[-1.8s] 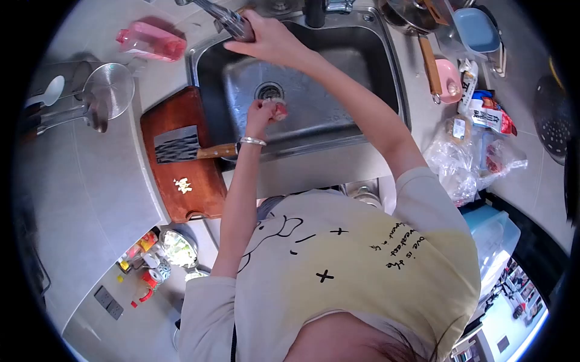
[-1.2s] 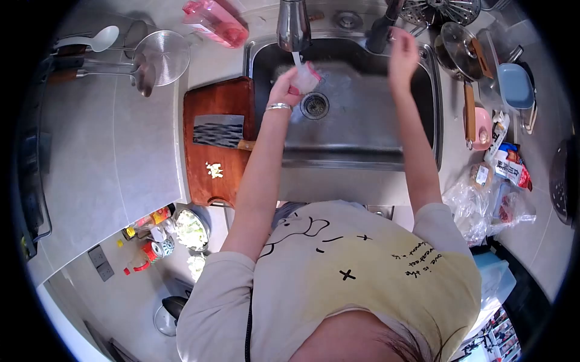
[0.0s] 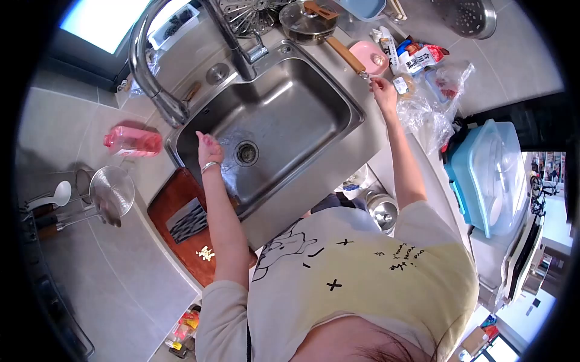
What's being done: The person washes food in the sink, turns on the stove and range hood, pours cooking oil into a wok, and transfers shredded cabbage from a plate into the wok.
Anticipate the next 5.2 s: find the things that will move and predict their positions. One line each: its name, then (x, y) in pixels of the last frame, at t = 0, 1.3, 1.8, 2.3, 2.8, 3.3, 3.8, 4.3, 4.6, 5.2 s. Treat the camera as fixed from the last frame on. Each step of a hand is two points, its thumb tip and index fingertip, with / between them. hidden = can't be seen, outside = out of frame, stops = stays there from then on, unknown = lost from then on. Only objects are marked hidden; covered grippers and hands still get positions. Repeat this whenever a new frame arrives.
pink and white dishcloth: (208, 141) (264, 125) (273, 134) (292, 142) (303, 139) (335, 138) (388, 97) (382, 86) (380, 88) (361, 87)
pink dish with garlic: (368, 58) (368, 58) (368, 58) (368, 58) (368, 58) (368, 58) (368, 58) (368, 58) (368, 58) (378, 41)
left hand: (195, 133)/(206, 141) (232, 146)/(235, 145) (245, 139)/(251, 139) (278, 151)/(277, 149) (274, 125)/(278, 124) (367, 132)/(364, 125) (367, 62)/(361, 68) (346, 64)/(343, 67) (372, 81)/(372, 84) (374, 51)/(369, 53)
right hand: (373, 81)/(373, 81) (269, 117)/(266, 113) (284, 124)/(284, 122) (315, 140)/(322, 135) (339, 137)/(340, 128) (363, 122)/(347, 118) (384, 106)/(389, 95) (374, 104)/(379, 89) (375, 108)/(379, 95) (363, 73)/(368, 63)

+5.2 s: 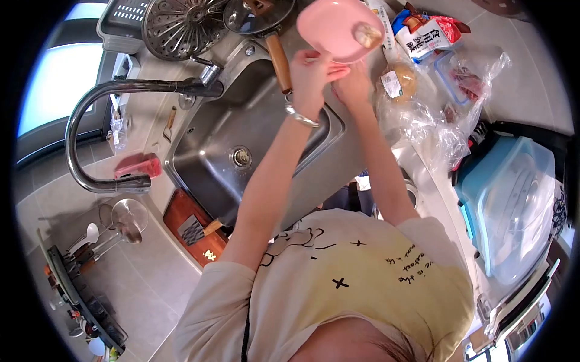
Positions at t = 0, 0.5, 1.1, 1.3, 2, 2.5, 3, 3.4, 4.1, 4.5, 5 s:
pink and white dishcloth: (331, 96) (309, 99) hidden hidden hidden (318, 119) (236, 168) (230, 65) (212, 83) (200, 96) (200, 96)
pink dish with garlic: (340, 29) (287, 24) (314, 63) (338, 62) (337, 36) (338, 43) stops
left hand: (329, 51)/(326, 54) (266, 49)/(279, 56) (303, 95)/(303, 99) (325, 92)/(325, 97) (343, 53)/(345, 53) (351, 108)/(353, 106) (221, 196)/(221, 190) (214, 211)/(216, 204) (186, 179)/(189, 169) (170, 173)/(175, 163) (188, 160)/(188, 155)
right hand: (337, 72)/(344, 55) (314, 103)/(306, 91) (302, 52)/(304, 42) (304, 67)/(306, 54) (314, 121)/(309, 105) (317, 132)/(312, 124) (224, 165)/(221, 167) (217, 78)/(219, 78) (193, 55)/(200, 49) (167, 173)/(176, 169) (168, 185)/(173, 180)

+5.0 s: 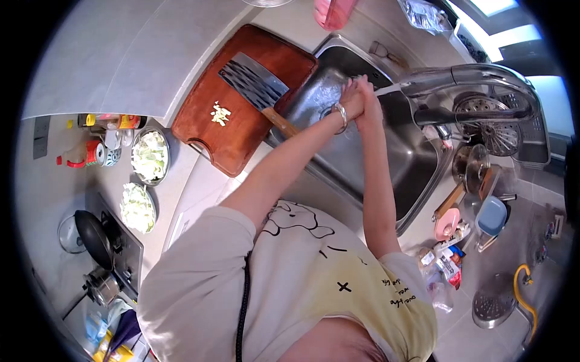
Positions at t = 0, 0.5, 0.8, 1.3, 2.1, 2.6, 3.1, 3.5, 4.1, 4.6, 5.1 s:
metal spatula with wooden handle: outside outside outside outside outside outside outside (288, 162) (155, 302) (114, 283) (101, 266)
left hand: (373, 96)/(370, 88) (363, 112)/(363, 106) (375, 92)/(376, 100) (413, 137)/(414, 126) (358, 168)/(362, 147) (335, 195)/(339, 180) (309, 186)/(315, 175) (216, 214)/(267, 212) (172, 318)/(171, 312) (128, 306)/(125, 300) (119, 284)/(119, 280)
right hand: (362, 79)/(359, 80) (362, 81)/(355, 89) (429, 128)/(426, 127) (451, 140)/(458, 130) (389, 135)/(392, 126) outside outside (319, 198)/(325, 187) (155, 313)/(141, 315) (136, 302)/(127, 292) (104, 275)/(104, 280)

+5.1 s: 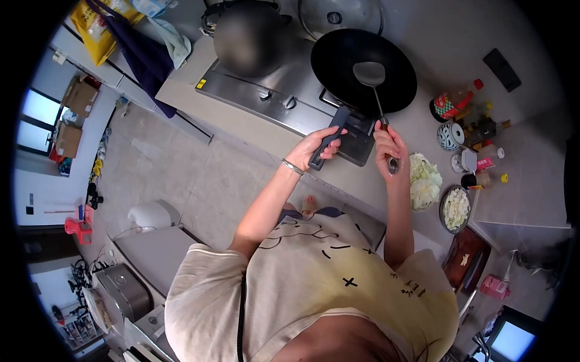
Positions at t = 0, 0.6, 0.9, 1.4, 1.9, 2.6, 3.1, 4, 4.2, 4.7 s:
metal spatula with wooden handle: (379, 107) (359, 100) (362, 104) stops
left hand: (334, 127)/(345, 132) (313, 117)/(334, 132) (296, 120)/(300, 132) (293, 99)/(287, 101) (287, 97)/(293, 99) (287, 98)/(292, 102) (289, 95)/(294, 106) (378, 285)/(379, 294) (381, 306)/(381, 310) (343, 272)/(338, 270)
right hand: (391, 129)/(383, 124) (370, 116)/(351, 114) (378, 149)/(358, 147) (368, 171)/(359, 167) (364, 168)/(358, 165) (385, 169)/(381, 164) (370, 203)/(366, 198) (372, 290)/(380, 287) (375, 297)/(376, 293) (355, 290)/(355, 286)

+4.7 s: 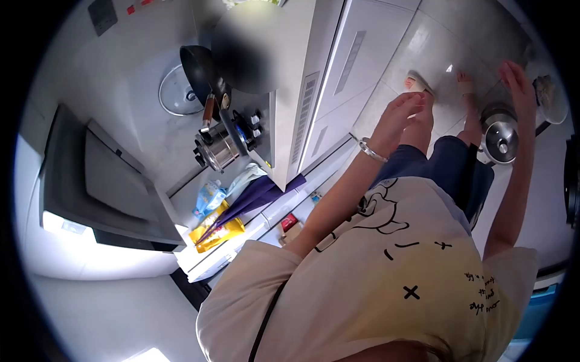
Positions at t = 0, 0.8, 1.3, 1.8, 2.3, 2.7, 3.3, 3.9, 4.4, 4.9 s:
left hand: (418, 98)/(425, 97) (248, 119)/(256, 124) (251, 118)/(253, 122) (250, 116)/(252, 125) (249, 119)/(254, 123) (250, 119)/(254, 121) (250, 118)/(254, 120) (196, 169)/(201, 167) (131, 240)/(130, 251) (138, 244)/(138, 255)
right hand: (506, 67)/(502, 61) (459, 91)/(461, 77) (463, 108)/(465, 95) (460, 104)/(460, 94) (286, 94)/(283, 91) (282, 88)/(276, 83) (275, 88)/(273, 84) (271, 97)/(250, 92) (265, 103)/(241, 100) (264, 105)/(241, 104)

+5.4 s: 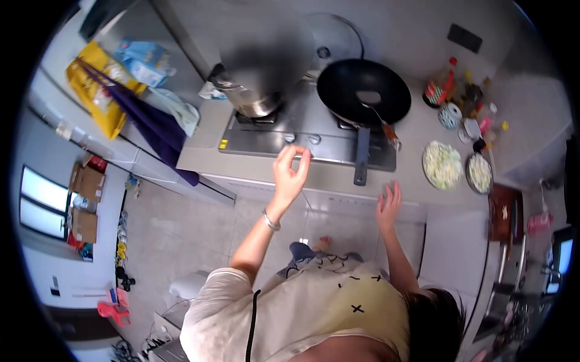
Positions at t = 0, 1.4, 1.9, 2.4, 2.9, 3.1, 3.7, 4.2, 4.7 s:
large glass lid: (326, 47) (321, 47) (320, 46) (318, 46) (315, 45) (314, 45) (306, 46) stops
left hand: (307, 153)/(306, 155) (277, 196)/(279, 197) (277, 206)/(278, 206) (276, 204)/(277, 203) (276, 204)/(276, 204) (276, 204)/(277, 203) (271, 195)/(271, 194) (284, 182)/(285, 180) (320, 184)/(322, 184)
right hand: (383, 197)/(388, 185) (326, 59)/(318, 46) (318, 54)/(322, 53) (318, 54)/(320, 53) (313, 55)/(314, 52) (312, 57)/(313, 53) (343, 53)/(337, 47) (424, 130)/(423, 126) (435, 202)/(436, 198)

